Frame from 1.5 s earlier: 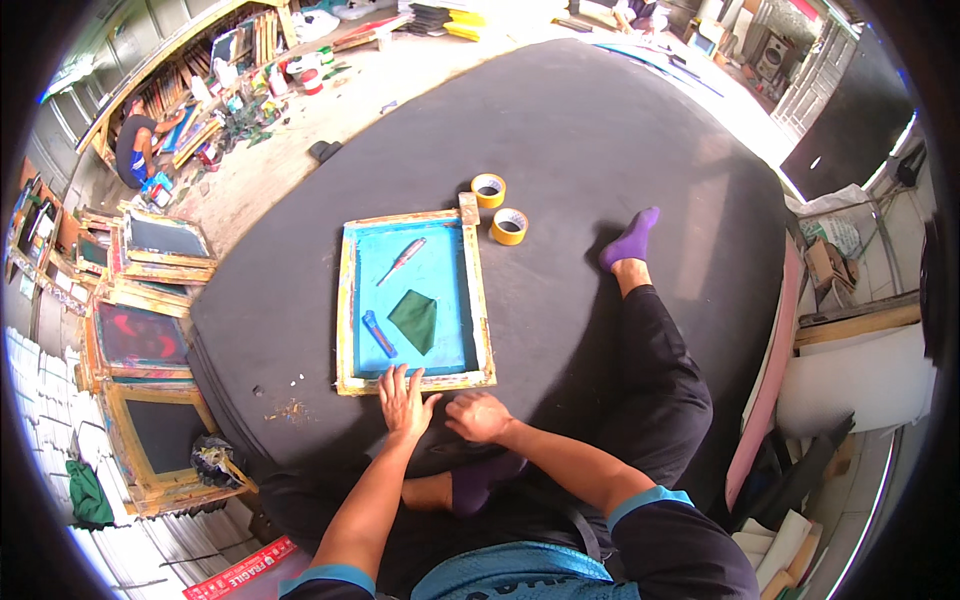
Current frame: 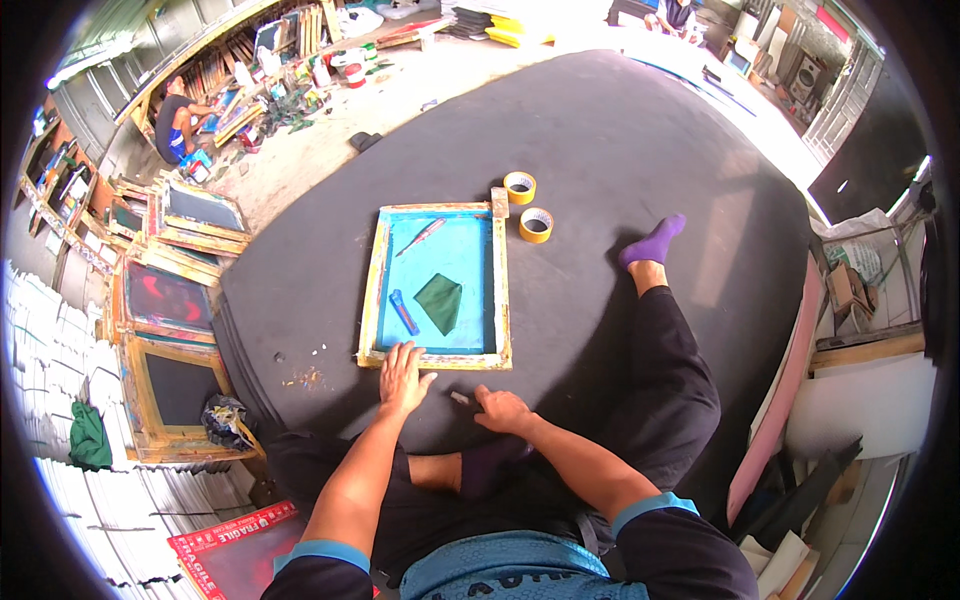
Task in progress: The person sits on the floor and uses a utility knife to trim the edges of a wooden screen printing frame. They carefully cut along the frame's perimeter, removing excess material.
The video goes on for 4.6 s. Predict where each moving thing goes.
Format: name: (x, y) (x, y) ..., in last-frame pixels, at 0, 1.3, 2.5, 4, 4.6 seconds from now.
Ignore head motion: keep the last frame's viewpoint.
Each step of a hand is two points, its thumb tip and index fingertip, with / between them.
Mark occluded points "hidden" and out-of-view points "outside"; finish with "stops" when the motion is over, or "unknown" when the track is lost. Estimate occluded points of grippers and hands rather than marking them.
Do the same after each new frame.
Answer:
dark-handled pliers: (468, 400) (526, 361) (521, 369) (518, 367) (506, 360)
left hand: (436, 376)/(422, 354) (448, 363)/(430, 336) (489, 374)/(490, 341) (489, 375)/(490, 341) (477, 350)/(475, 340)
right hand: (478, 419)/(482, 396) (515, 362)/(514, 355) (518, 362)/(501, 361) (508, 366)/(509, 374) (502, 366)/(513, 368)

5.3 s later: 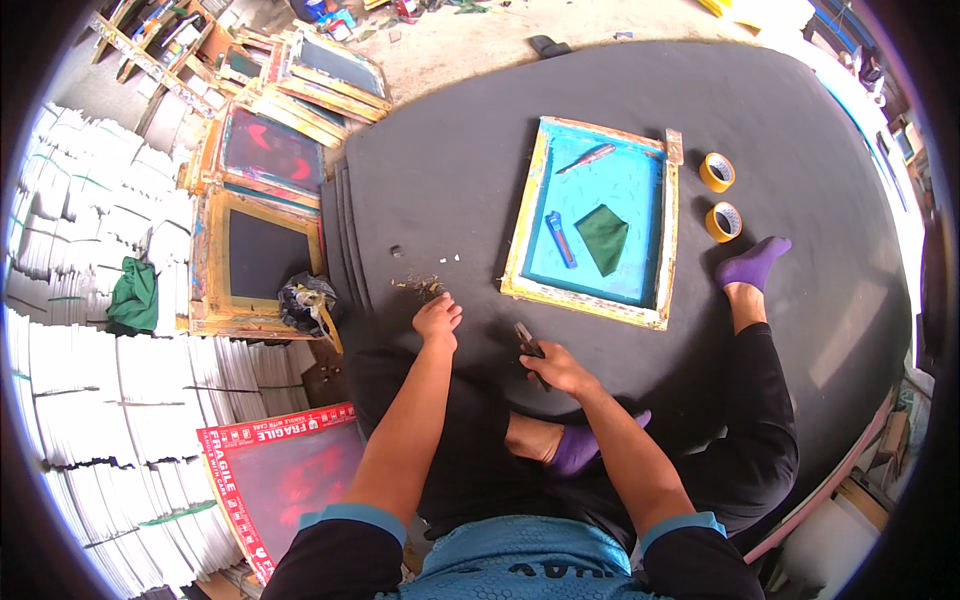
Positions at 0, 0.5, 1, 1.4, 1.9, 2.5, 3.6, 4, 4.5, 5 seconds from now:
dark-handled pliers: (531, 351) (638, 360) (646, 358) (646, 355) (642, 350) (645, 347) (550, 352) (649, 356) stops
left hand: (448, 291)/(448, 296) (558, 317)/(553, 304) (574, 326)/(570, 304) unknown
right hand: (521, 358)/(523, 349) (629, 356)/(625, 359) (637, 358)/(638, 365) (636, 358)/(637, 368) (633, 356)/(635, 366) (647, 361)/(654, 360) (542, 358)/(549, 356) (637, 358)/(637, 361) (639, 355)/(641, 363) (644, 355)/(652, 357)

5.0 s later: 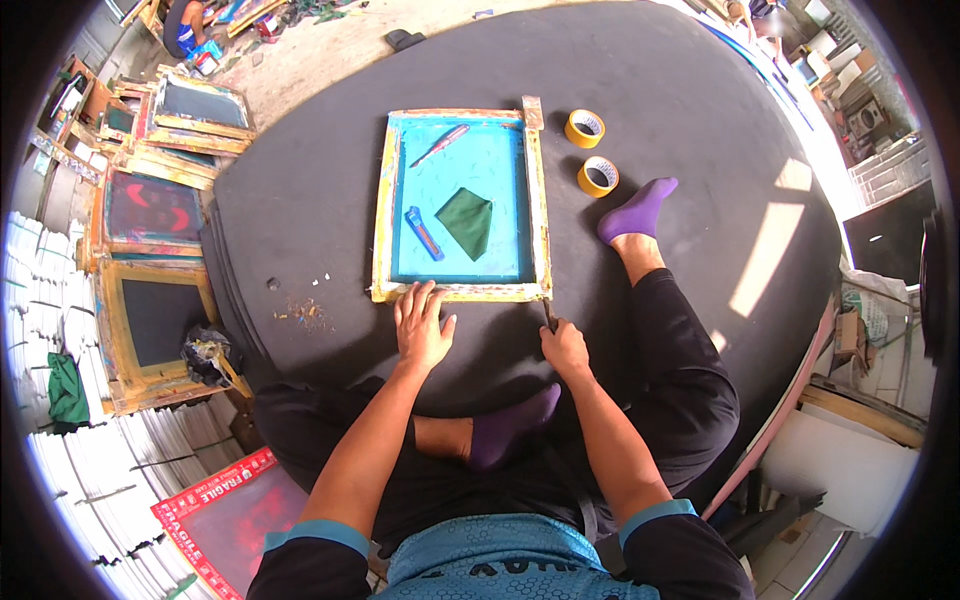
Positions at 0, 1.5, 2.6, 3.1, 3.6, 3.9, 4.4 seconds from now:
dark-handled pliers: (552, 321) (554, 330) (497, 340) (553, 330) (565, 324) (571, 323) (554, 316)
left hand: (452, 317)/(445, 292) (472, 318)/(461, 298) (388, 304)/(378, 310) (491, 323)/(485, 312) (488, 326)/(483, 317) stops
right hand: (546, 328)/(556, 328) (542, 330)/(540, 341) (486, 345)/(484, 339) (543, 331)/(542, 336) (554, 322)/(555, 330) (558, 319)/(560, 331) (556, 328)/(568, 329)

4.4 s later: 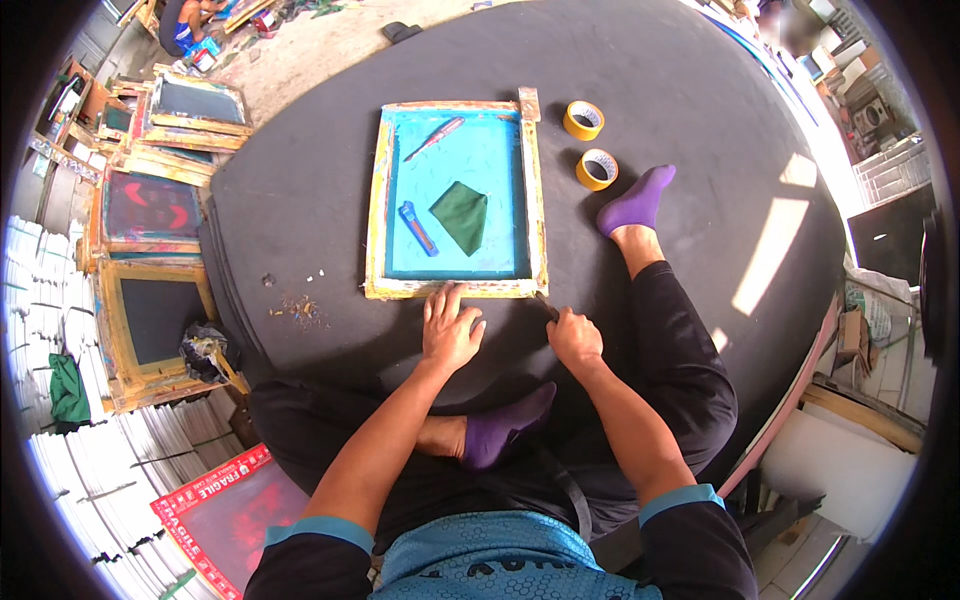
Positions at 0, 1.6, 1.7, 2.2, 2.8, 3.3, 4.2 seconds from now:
dark-handled pliers: (552, 312) (437, 338) (427, 339) (438, 340) (554, 325) (568, 318) (543, 313)
left hand: (481, 325)/(476, 316) (409, 308)/(414, 315) (397, 308)/(402, 317) (346, 300)/(339, 308) (461, 315)/(454, 295) stops
right hand: (553, 325)/(566, 326) (427, 350)/(431, 349) (415, 351)/(418, 349) (425, 335)/(426, 338) (544, 323)/(544, 328) (554, 314)/(552, 326) (545, 326)/(559, 321)

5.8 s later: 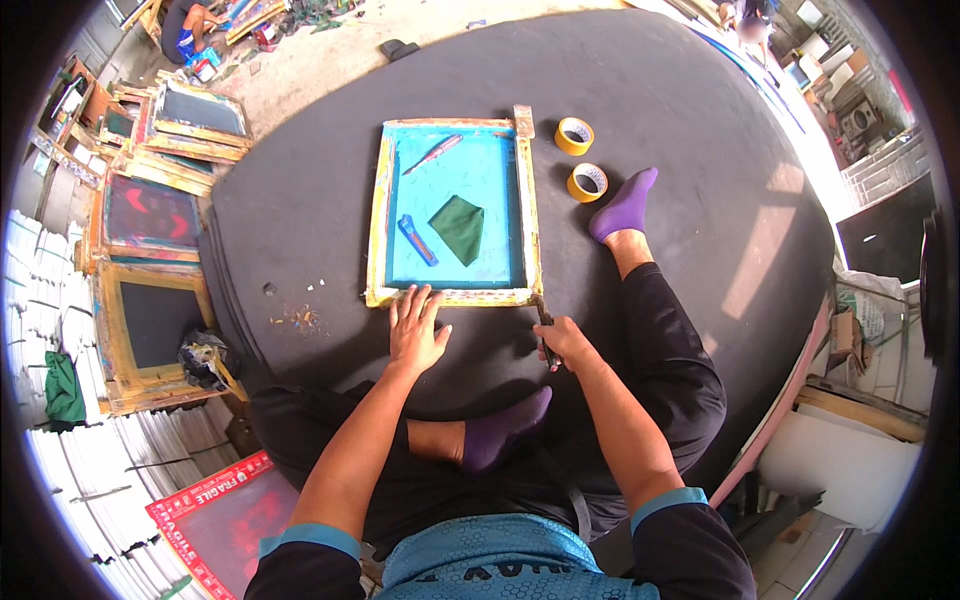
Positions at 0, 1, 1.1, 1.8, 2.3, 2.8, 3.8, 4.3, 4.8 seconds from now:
dark-handled pliers: (546, 324) (525, 333) (502, 339) (441, 357) (547, 327) (548, 325) (537, 327) (452, 352) (465, 347)
left hand: (446, 329)/(439, 294) (455, 328)/(452, 304) (463, 330)/(462, 309) (340, 326)/(335, 329) (426, 320)/(416, 293) (444, 327)/(437, 293) (447, 325)/(441, 293) (423, 336)/(421, 335) (339, 319)/(330, 330)
right hand: (534, 328)/(539, 339) (513, 340)/(519, 350) (493, 348)/(501, 356) (432, 363)/(434, 365) (534, 330)/(538, 337) (534, 327)/(542, 337) (526, 336)/(527, 340) (446, 367)/(450, 369) (456, 355)/(459, 351)

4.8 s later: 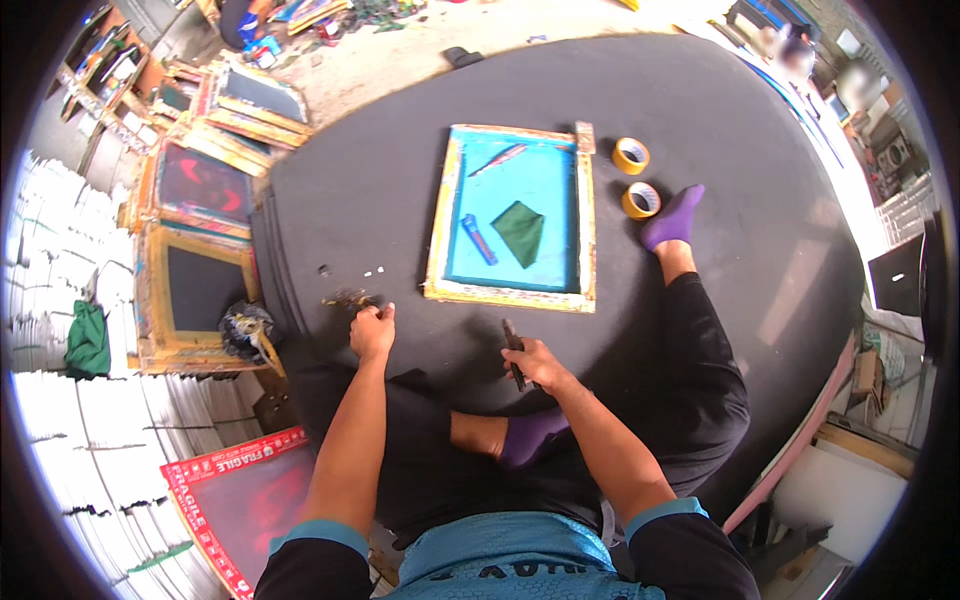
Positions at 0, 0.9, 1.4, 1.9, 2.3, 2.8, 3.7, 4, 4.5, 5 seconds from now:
dark-handled pliers: (514, 346) (602, 331) (601, 325) (592, 327) (531, 340) (482, 353) (579, 334) (584, 327) (595, 323) (592, 319)
left hand: (393, 306)/(382, 316) (494, 319)/(483, 291) (493, 321)/(485, 292) (492, 320)/(484, 290) (509, 327)/(510, 317) (401, 313)/(396, 317) (475, 316)/(467, 297) stops
right hand: (506, 353)/(507, 350) (587, 330)/(592, 336) (594, 334)/(600, 344) (587, 335)/(593, 336) (527, 351)/(534, 348) (476, 364)/(471, 355) (582, 317)/(564, 320) (577, 321)/(571, 328) (590, 328)/(595, 342) (589, 327)/(593, 344)

